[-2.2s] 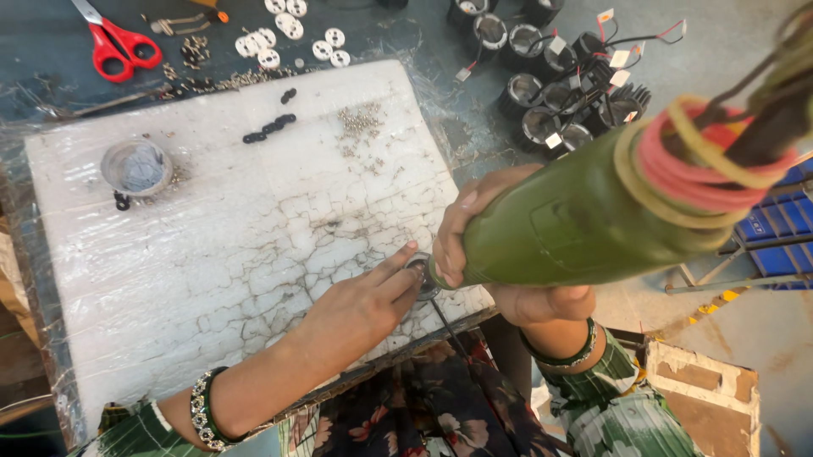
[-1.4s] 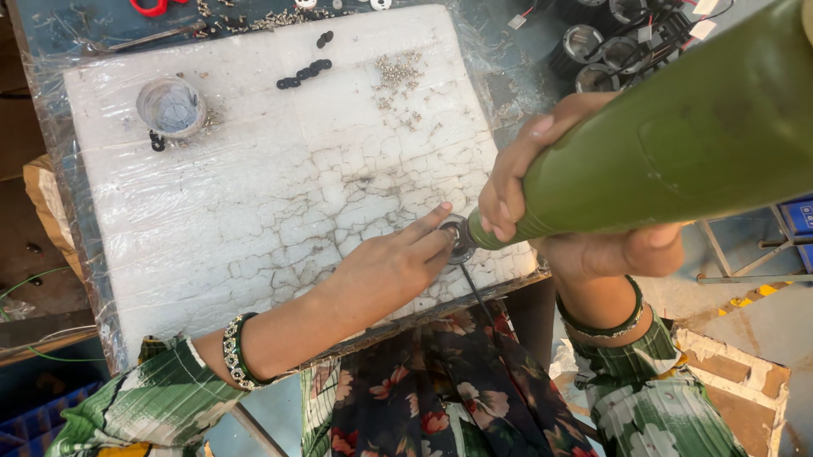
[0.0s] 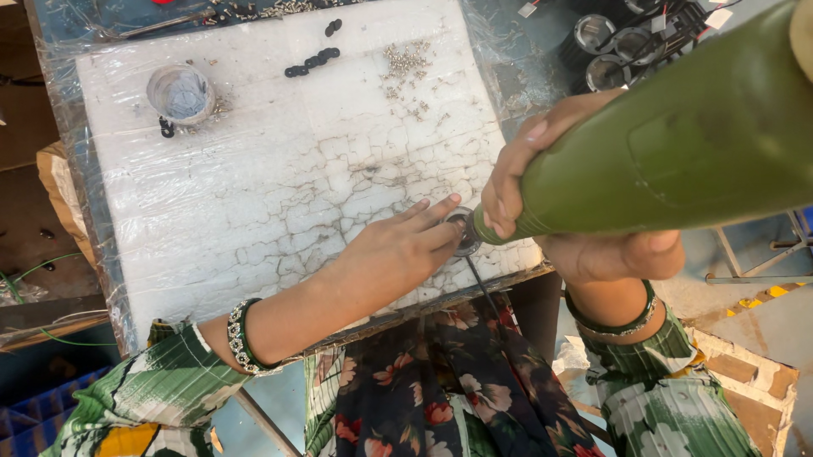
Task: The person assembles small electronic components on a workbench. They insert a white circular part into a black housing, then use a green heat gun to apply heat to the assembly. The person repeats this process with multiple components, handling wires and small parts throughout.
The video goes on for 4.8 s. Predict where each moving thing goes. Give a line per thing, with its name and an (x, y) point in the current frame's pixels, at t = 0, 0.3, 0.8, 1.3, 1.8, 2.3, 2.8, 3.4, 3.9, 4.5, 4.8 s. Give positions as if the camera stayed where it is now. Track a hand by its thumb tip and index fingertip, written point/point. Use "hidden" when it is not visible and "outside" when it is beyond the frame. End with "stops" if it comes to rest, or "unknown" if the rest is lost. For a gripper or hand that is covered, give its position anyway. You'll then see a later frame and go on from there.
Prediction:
green electric screwdriver: (661, 150) (668, 153) (699, 137) (767, 131) (768, 127) (811, 28) outside hidden hidden hidden hidden
black round LED housing with cable: (460, 234) (462, 231) (467, 232) (503, 232) (503, 230) (509, 240) (471, 237) (422, 191) (468, 209) (483, 208) (482, 204)
left hand: (428, 258)/(450, 237) (427, 259)/(448, 240) (428, 256)/(461, 238) (488, 282)/(497, 225) (497, 269)/(494, 226) (515, 283)/(494, 237) (477, 262)/(467, 230) (410, 218)/(429, 173) (439, 225)/(470, 182) (485, 207)/(482, 182) (484, 202)/(480, 178)
right hand: (664, 228)/(548, 135) (671, 226)/(553, 134) outside/(651, 84) outside/(783, 62) outside/(761, 90) outside outside (481, 110)/(483, 59) (467, 241)/(482, 178) (474, 238)/(507, 179) (475, 231)/(507, 181)

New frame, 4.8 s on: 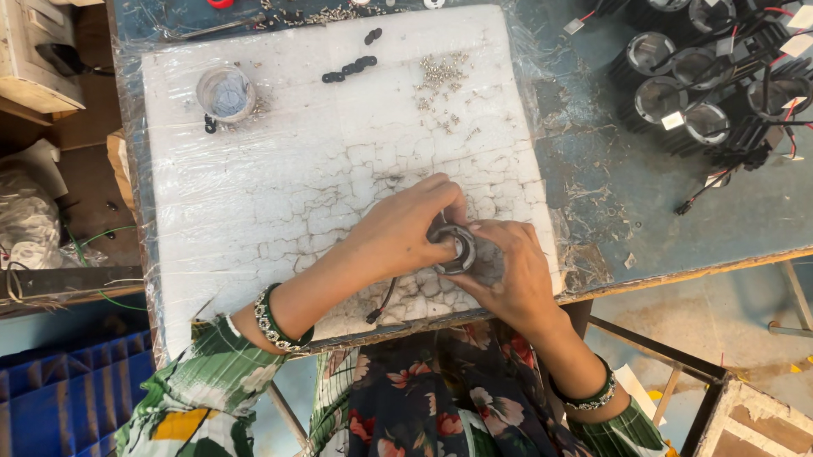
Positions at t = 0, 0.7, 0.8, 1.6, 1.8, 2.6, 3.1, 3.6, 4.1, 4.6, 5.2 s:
black round LED housing with cable: (452, 248) (450, 241) (448, 238) (435, 239) (426, 243) (448, 255) (433, 267) (434, 263) (424, 247) (414, 250) (424, 248)
left hand: (454, 247)/(453, 221) (437, 232)/(437, 208) (434, 228)/(435, 205) (419, 230)/(419, 209) (416, 238)/(421, 220) (411, 282)/(408, 287) (399, 304)/(397, 308) (389, 248)/(377, 248) (392, 223)/(382, 216) (391, 254)/(415, 206) (398, 275)/(405, 208)
right hand: (445, 273)/(477, 228) (437, 260)/(452, 237) (433, 260)/(448, 233) (428, 264)/(428, 224) (420, 277)/(427, 235) (427, 300)/(448, 258) (432, 310)/(434, 269) (427, 289)/(435, 252) (421, 259)/(434, 221) (413, 261)/(423, 224) (410, 275)/(408, 236)

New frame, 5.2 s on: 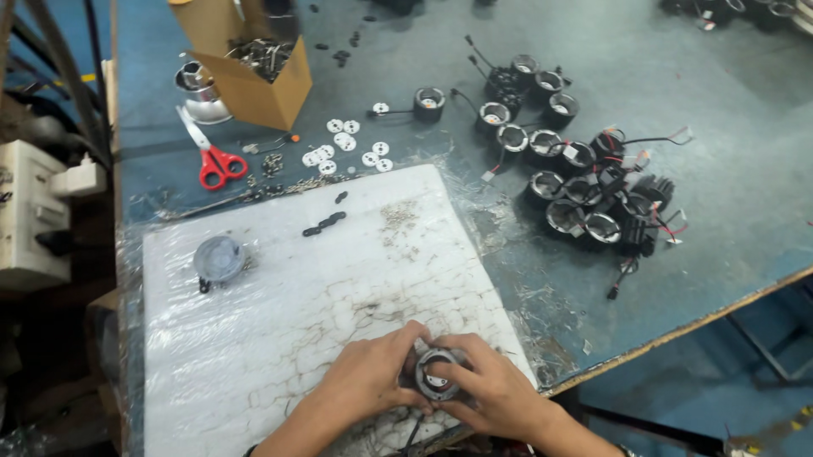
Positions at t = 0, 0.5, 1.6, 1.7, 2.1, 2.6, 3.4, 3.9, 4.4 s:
green electric screwdriver: (280, 13) (280, 13) (280, 13) (280, 13) (280, 13) (280, 13) (280, 13) (280, 13) outside
black round LED housing with cable: (436, 373) (451, 366) (446, 366) (445, 366) (445, 350) (446, 346) (416, 385) stops
left hand: (430, 412)/(424, 341) (443, 397)/(445, 339) (437, 393)/(430, 345) (437, 394)/(429, 347) (431, 367)/(422, 317) (434, 359)/(427, 314) (413, 285)/(409, 282) (357, 311)/(361, 303) (326, 291)/(335, 289)
right hand: (440, 409)/(433, 369) (458, 403)/(460, 355) (455, 395)/(447, 351) (455, 396)/(449, 351) (453, 374)/(448, 329) (454, 368)/(448, 325) (488, 404)/(485, 398) (429, 222)/(451, 157) outside

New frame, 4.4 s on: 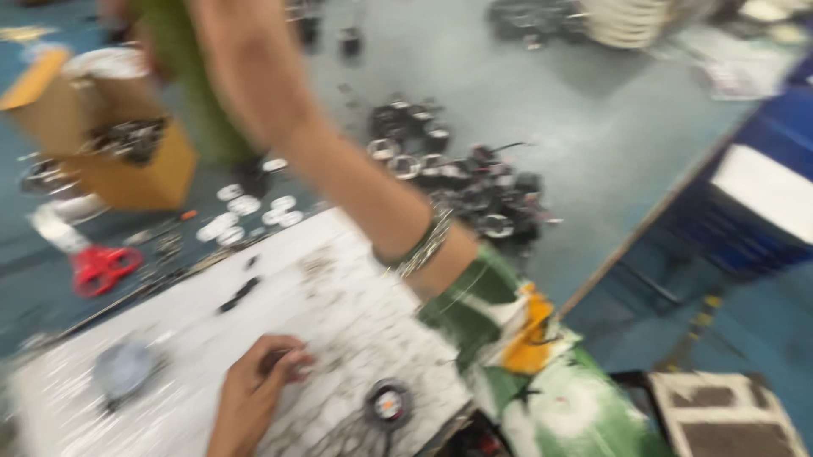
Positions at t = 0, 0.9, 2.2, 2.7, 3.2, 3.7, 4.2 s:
green electric screwdriver: (197, 76) (255, 177) (319, 182) (506, 220) (593, 302) (581, 298) (543, 279)
black round LED housing with cable: (387, 404) (387, 404) (387, 404) (387, 404) (442, 406) stops
left hand: (299, 346)/(307, 341) (305, 355)/(309, 352) (321, 358)/(308, 335) outside/(403, 359) outside/(444, 387) outside/(439, 383) outside/(440, 392)
right hand: outside (334, 253)/(263, 219) (393, 251)/(294, 244) (578, 271)/(431, 228) (675, 362)/(534, 311) (653, 365)/(520, 306) (608, 382)/(462, 329)

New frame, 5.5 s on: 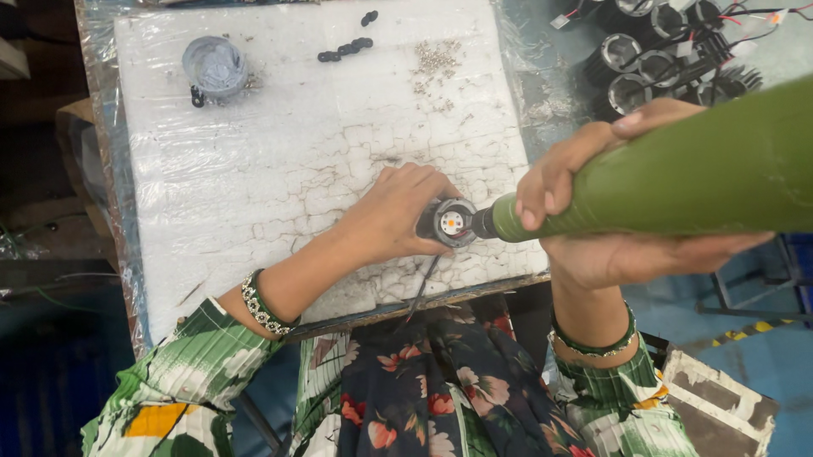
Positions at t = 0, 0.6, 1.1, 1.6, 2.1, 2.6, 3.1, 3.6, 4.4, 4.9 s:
green electric screwdriver: (680, 171) (657, 158) (663, 176) (662, 161) outside outside stops
black round LED housing with cable: (450, 222) (441, 224) (446, 200) (450, 182) (430, 235) (376, 95) (429, 53) (405, 21) (407, 77) (446, 101)
left hand: (448, 260)/(454, 199) (447, 257)/(453, 199) (450, 242)/(451, 193) (451, 232)/(451, 187) (418, 259)/(423, 200) (391, 167)/(391, 115) (403, 144)/(403, 90) (397, 119)/(393, 73) (405, 161)/(390, 92) (414, 153)/(416, 132)
right hand: (787, 248)/(630, 134) (740, 232)/(605, 128) (687, 241)/(582, 128) (678, 208)/(579, 120) (475, 34)/outside outside (402, 135)/(424, 78) outside (410, 162)/(428, 94) (417, 173)/(438, 114)

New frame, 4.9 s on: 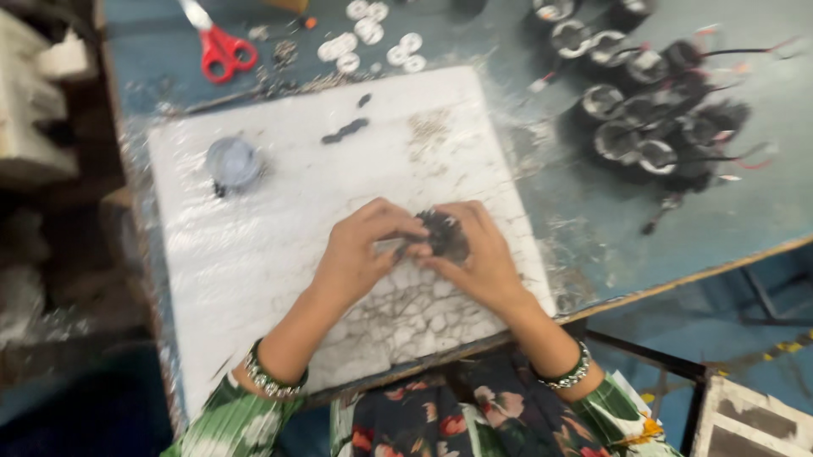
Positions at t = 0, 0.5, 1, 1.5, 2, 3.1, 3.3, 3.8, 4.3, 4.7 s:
black round LED housing with cable: (440, 236) (425, 240) (429, 233) (443, 248) (460, 261) (435, 251) (431, 250) (426, 247) (423, 232) (435, 227)
small black plastic clip: (332, 138) (332, 138) (332, 138) (332, 138) (354, 141) (415, 241) (413, 242) (412, 242) (409, 237) (422, 234)
left hand: (420, 250)/(419, 231) (427, 223)/(416, 217) (416, 204)/(408, 202) (397, 185)/(388, 175) (370, 157)/(370, 152) (404, 262)/(423, 250) (397, 256)/(412, 250) (394, 253)/(410, 247) (414, 234)/(411, 219) (416, 236)/(409, 228)
right hand: (425, 262)/(439, 208) (434, 268)/(438, 202) (435, 262)/(422, 207) (444, 275)/(431, 227) (459, 290)/(448, 240) (431, 282)/(422, 231) (426, 280)/(418, 225) (423, 277)/(413, 221) (420, 259)/(413, 208) (430, 256)/(422, 200)

